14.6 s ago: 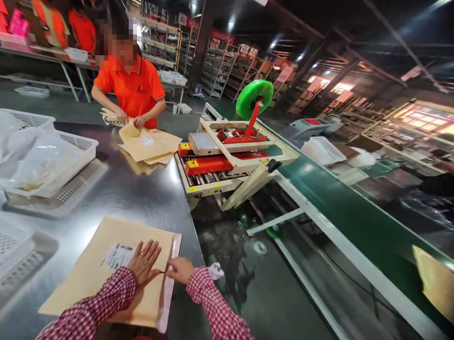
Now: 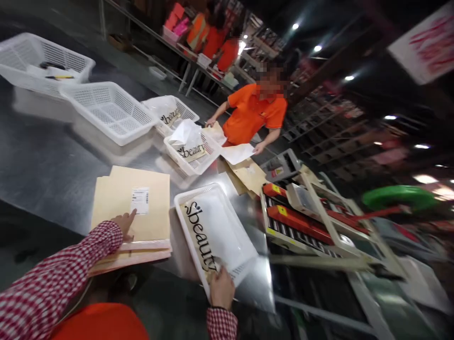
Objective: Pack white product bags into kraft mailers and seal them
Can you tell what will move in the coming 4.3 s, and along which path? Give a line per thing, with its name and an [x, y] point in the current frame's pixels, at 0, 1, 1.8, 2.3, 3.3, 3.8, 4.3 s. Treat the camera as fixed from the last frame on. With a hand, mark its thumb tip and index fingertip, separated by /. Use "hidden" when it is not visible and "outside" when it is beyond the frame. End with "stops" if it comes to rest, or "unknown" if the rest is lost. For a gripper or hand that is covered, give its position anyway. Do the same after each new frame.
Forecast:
white perforated plastic basket: [215, 236] [230, 236] [230, 236] [230, 236] [226, 235] [232, 228] [232, 228]
white and cream Sbeauty product bag: [211, 231] [195, 248] [198, 281] [192, 253] [163, 224] [162, 227] [164, 250]
white and cream Sbeauty product bag: hidden [242, 234] [242, 234] [242, 234] [242, 234] [241, 238] [233, 223]
left hand: [129, 238]/[135, 211] [156, 207]/[163, 222] [179, 280]/[188, 263] [179, 253]/[182, 246] [152, 232]/[156, 220] [154, 238]/[156, 224] [159, 253]/[166, 239]
right hand: [217, 274]/[220, 268] [220, 270]/[214, 275] [227, 264]/[225, 255] [227, 223]/[221, 215] [204, 262]/[205, 254] [226, 245]/[230, 234] [162, 250]/[181, 228]

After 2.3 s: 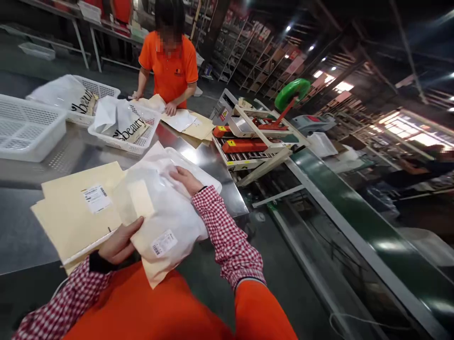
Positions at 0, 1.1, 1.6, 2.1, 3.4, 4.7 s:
white perforated plastic basket: [192, 170] [191, 184] [188, 173] stops
white and cream Sbeauty product bag: [160, 210] [119, 204] [119, 207] [131, 221] [155, 234] [144, 205]
white and cream Sbeauty product bag: [158, 166] [158, 166] [187, 175] [190, 170] stops
left hand: [145, 216]/[152, 211] [109, 215]/[111, 205] [113, 218]/[114, 208] [123, 225]/[129, 213] [134, 254]/[140, 249] [106, 223]/[113, 214]
right hand: [175, 171]/[171, 169] [184, 212]/[183, 207] [188, 189]/[190, 180] [126, 222]/[140, 198] [160, 222]/[160, 213] [174, 237]/[175, 238]

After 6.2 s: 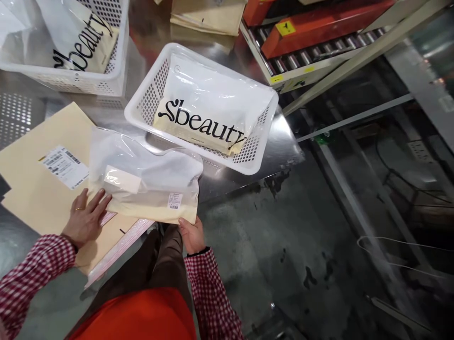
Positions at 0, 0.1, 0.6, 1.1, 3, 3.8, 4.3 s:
kraft mailer with shipping label: [60, 175] [60, 175] [47, 184] [19, 184] [96, 187] [121, 191] [127, 194]
white and cream Sbeauty product bag: [144, 178] [142, 176] [148, 172] [132, 205] hidden hidden hidden
white adhesive backing strip: hidden hidden hidden hidden [161, 197] [219, 223] [160, 241]
left hand: [103, 210]/[108, 196] [104, 210]/[108, 195] [84, 209]/[85, 211] [79, 190]/[83, 193] [150, 190]/[153, 173] [168, 179]/[168, 165] [170, 182]/[176, 168]
right hand: [181, 217]/[183, 208] [186, 216]/[189, 207] [151, 179]/[146, 154] [137, 206]/[122, 202] [163, 185]/[158, 185] [264, 221]/[251, 225] [177, 216]/[178, 205]

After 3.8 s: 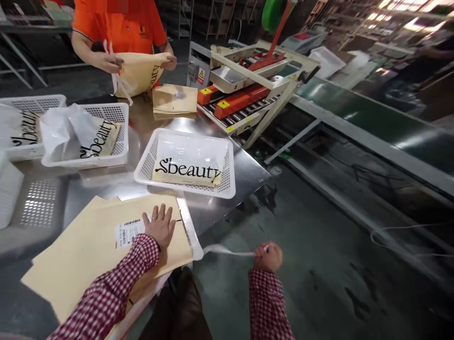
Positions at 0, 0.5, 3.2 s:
kraft mailer with shipping label: [138, 236] [143, 237] [262, 159]
white adhesive backing strip: [223, 250] [174, 285] [241, 227]
right hand: [257, 237]/[248, 244] [186, 253]/[184, 243] [241, 213]/[222, 223]

